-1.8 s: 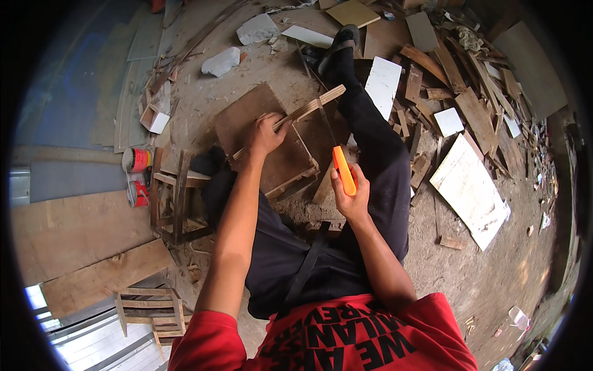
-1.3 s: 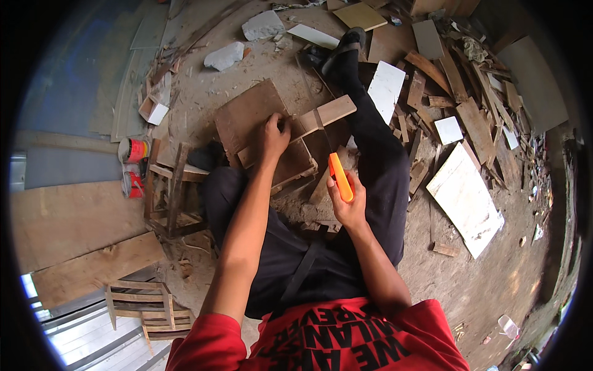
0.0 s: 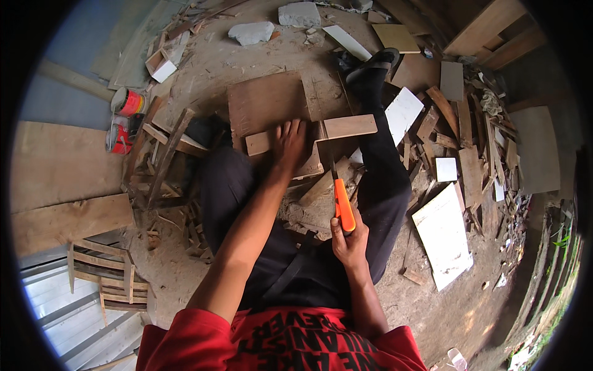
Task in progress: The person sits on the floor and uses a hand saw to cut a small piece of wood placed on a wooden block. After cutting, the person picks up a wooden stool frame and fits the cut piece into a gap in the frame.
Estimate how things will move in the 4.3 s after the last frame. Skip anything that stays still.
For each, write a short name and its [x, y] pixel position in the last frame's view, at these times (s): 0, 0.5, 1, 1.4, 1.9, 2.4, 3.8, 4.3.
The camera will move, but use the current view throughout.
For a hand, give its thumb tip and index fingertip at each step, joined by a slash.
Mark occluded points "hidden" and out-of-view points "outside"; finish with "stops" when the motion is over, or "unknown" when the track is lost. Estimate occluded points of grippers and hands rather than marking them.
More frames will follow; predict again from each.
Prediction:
hand saw with orange handle: [337, 178] [337, 176] [345, 205] [321, 114] [323, 124] [322, 128] [337, 143] [369, 187]
short plywood plank: [298, 135] [299, 140] [300, 142] [298, 143] [298, 143] [297, 142] [285, 147] [299, 134]
left hand: [307, 134]/[303, 122] [315, 145]/[303, 127] [307, 146]/[305, 126] [316, 147]/[306, 128] [320, 149]/[309, 132] [321, 149]/[310, 126] [323, 156]/[316, 130] [314, 142]/[306, 118]
right hand: [331, 219]/[344, 199] [339, 223]/[350, 205] [349, 259]/[358, 242] [337, 175]/[345, 175] [332, 181]/[338, 187] [341, 180]/[347, 183] [341, 181]/[347, 180] [330, 169]/[338, 159]

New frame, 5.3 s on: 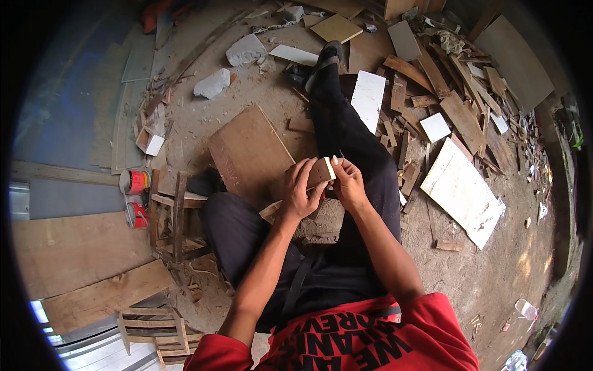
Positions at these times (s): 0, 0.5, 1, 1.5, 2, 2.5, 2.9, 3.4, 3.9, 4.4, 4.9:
short plywood plank: [313, 176] [308, 181] [302, 196] [302, 203] [302, 203] [301, 199] [302, 199] [301, 199] [302, 200] [315, 192] [308, 198]
left hand: [325, 181]/[314, 158] [304, 164]/[310, 165] [298, 162]/[310, 170] [303, 165]/[307, 171] [305, 165]/[302, 174] [300, 161]/[310, 168] [299, 160]/[308, 165] [301, 161]/[311, 168] [305, 163]/[313, 168] [296, 161]/[315, 164] [294, 172]/[297, 179]
right hand: [337, 157]/[331, 168] [336, 154]/[328, 162] [314, 169]/[317, 159] [316, 168]/[320, 165] [316, 166]/[321, 161] [317, 167]/[320, 160] [313, 174]/[314, 159] [312, 172]/[314, 162] [317, 167]/[319, 161] [343, 151]/[344, 153] [320, 163]/[319, 167]

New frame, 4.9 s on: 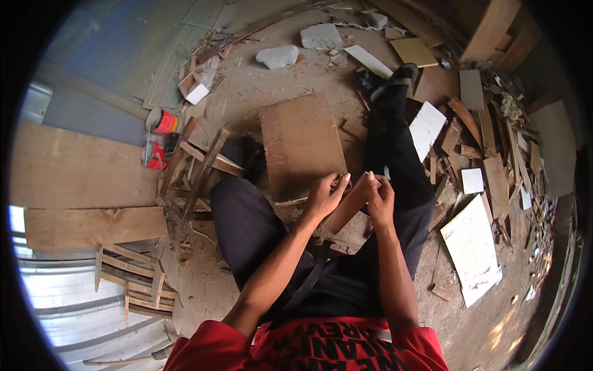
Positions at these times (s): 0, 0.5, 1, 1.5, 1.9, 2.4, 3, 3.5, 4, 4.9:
short plywood plank: [348, 204] [364, 179] [365, 175] [385, 189] [387, 201] [392, 206] [367, 217] [351, 201] [343, 196] [333, 160]
wooden stool frame: [196, 171] [208, 165] [199, 139] [202, 68] [296, 86] [305, 111] [293, 121] [285, 119] [285, 114] [288, 112]
left hand: [347, 174]/[344, 182] [172, 180]/[162, 189] [164, 144]/[165, 148] [174, 68]/[165, 49] [268, 87]/[269, 63] [252, 147]/[251, 126] [260, 166]/[259, 141] [273, 142]/[266, 116] [342, 225]/[337, 197] [320, 164]/[317, 154]
right hand: [373, 176]/[368, 179] [397, 176]/[383, 174] [397, 177]/[387, 172] [418, 182]/[404, 172] [426, 187]/[406, 178] [426, 186]/[409, 178] [374, 184]/[374, 181] [361, 167]/[360, 166] [332, 196]/[349, 178] [350, 164]/[367, 135]

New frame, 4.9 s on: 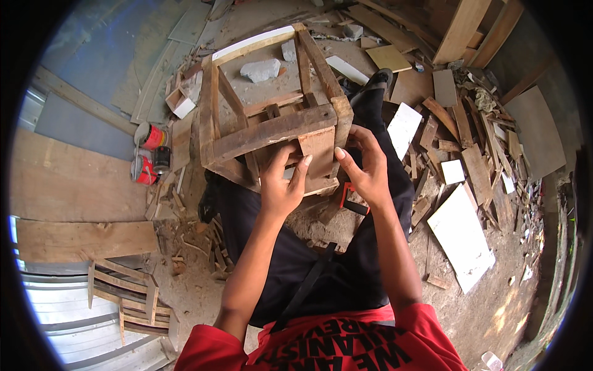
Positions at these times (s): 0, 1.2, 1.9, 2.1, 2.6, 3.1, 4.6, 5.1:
short plywood plank: [318, 153] [311, 155] [301, 161] [306, 165] [319, 161] [319, 148] [308, 153] [300, 158]
left hand: [307, 157]/[303, 148] [303, 178]/[299, 169] [278, 187]/[275, 175] [286, 190]/[283, 177] [302, 186]/[302, 169] [304, 182]/[302, 168] [311, 179]/[306, 168] [311, 180]/[306, 169]
right hand: [334, 155]/[346, 129] [320, 181]/[311, 180] [302, 187]/[309, 180] [299, 186]/[316, 163] [307, 177]/[336, 153] [308, 173]/[338, 149] [323, 175]/[334, 145] [322, 175]/[334, 148]

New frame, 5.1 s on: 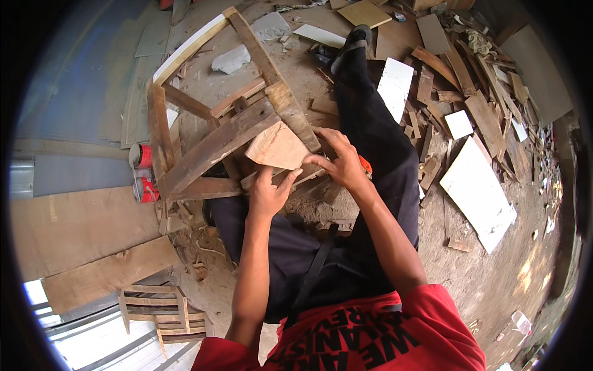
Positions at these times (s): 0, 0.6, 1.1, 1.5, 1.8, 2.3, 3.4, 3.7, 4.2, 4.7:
short plywood plank: [278, 148] [268, 158] [271, 154] [273, 151] [275, 149] [267, 142] [284, 139] [286, 131] [282, 132] [287, 135]
wooden stool frame: [236, 116] [233, 118] [233, 116] [232, 114] [233, 112] [230, 112] [238, 110] stops
left hand: [295, 170]/[287, 159] [291, 172]/[286, 161] [290, 170]/[285, 158] [288, 166]/[285, 155] [294, 162]/[289, 145] [305, 134]/[288, 102] [298, 140]/[296, 112] [301, 127]/[297, 106] [301, 124]/[294, 108] [302, 148]/[295, 127]
right hand: [307, 161]/[314, 128] [304, 172]/[313, 131] [298, 170]/[314, 130] [296, 166]/[313, 130] [298, 165]/[311, 129] [296, 167]/[310, 128] [290, 167]/[311, 125] [291, 160]/[310, 119] [290, 156]/[308, 111] [306, 164]/[307, 125]

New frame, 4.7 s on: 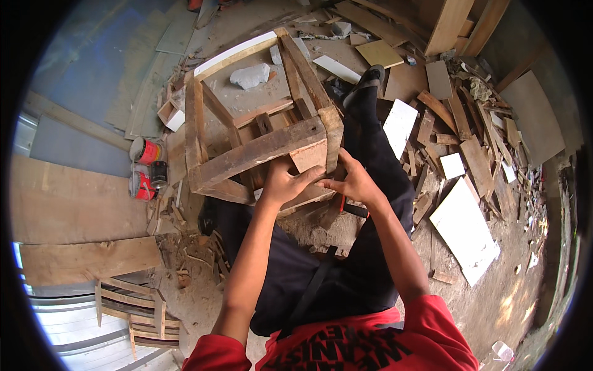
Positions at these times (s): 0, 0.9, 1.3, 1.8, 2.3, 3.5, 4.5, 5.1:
short plywood plank: [309, 156] [307, 167] [306, 170] [310, 169] [316, 171] [318, 168] [320, 170] [322, 164]
left hand: [321, 169]/[317, 150] [315, 183]/[313, 171] [315, 183]/[313, 174] [314, 187]/[310, 172] [314, 189]/[310, 169] [311, 187]/[306, 167] [314, 187]/[310, 171] [315, 183]/[310, 167]
right hand: [319, 185]/[324, 150] [324, 186]/[324, 152] [331, 187]/[324, 157] [324, 186]/[320, 154] [326, 186]/[311, 156] [324, 184]/[315, 156] stops

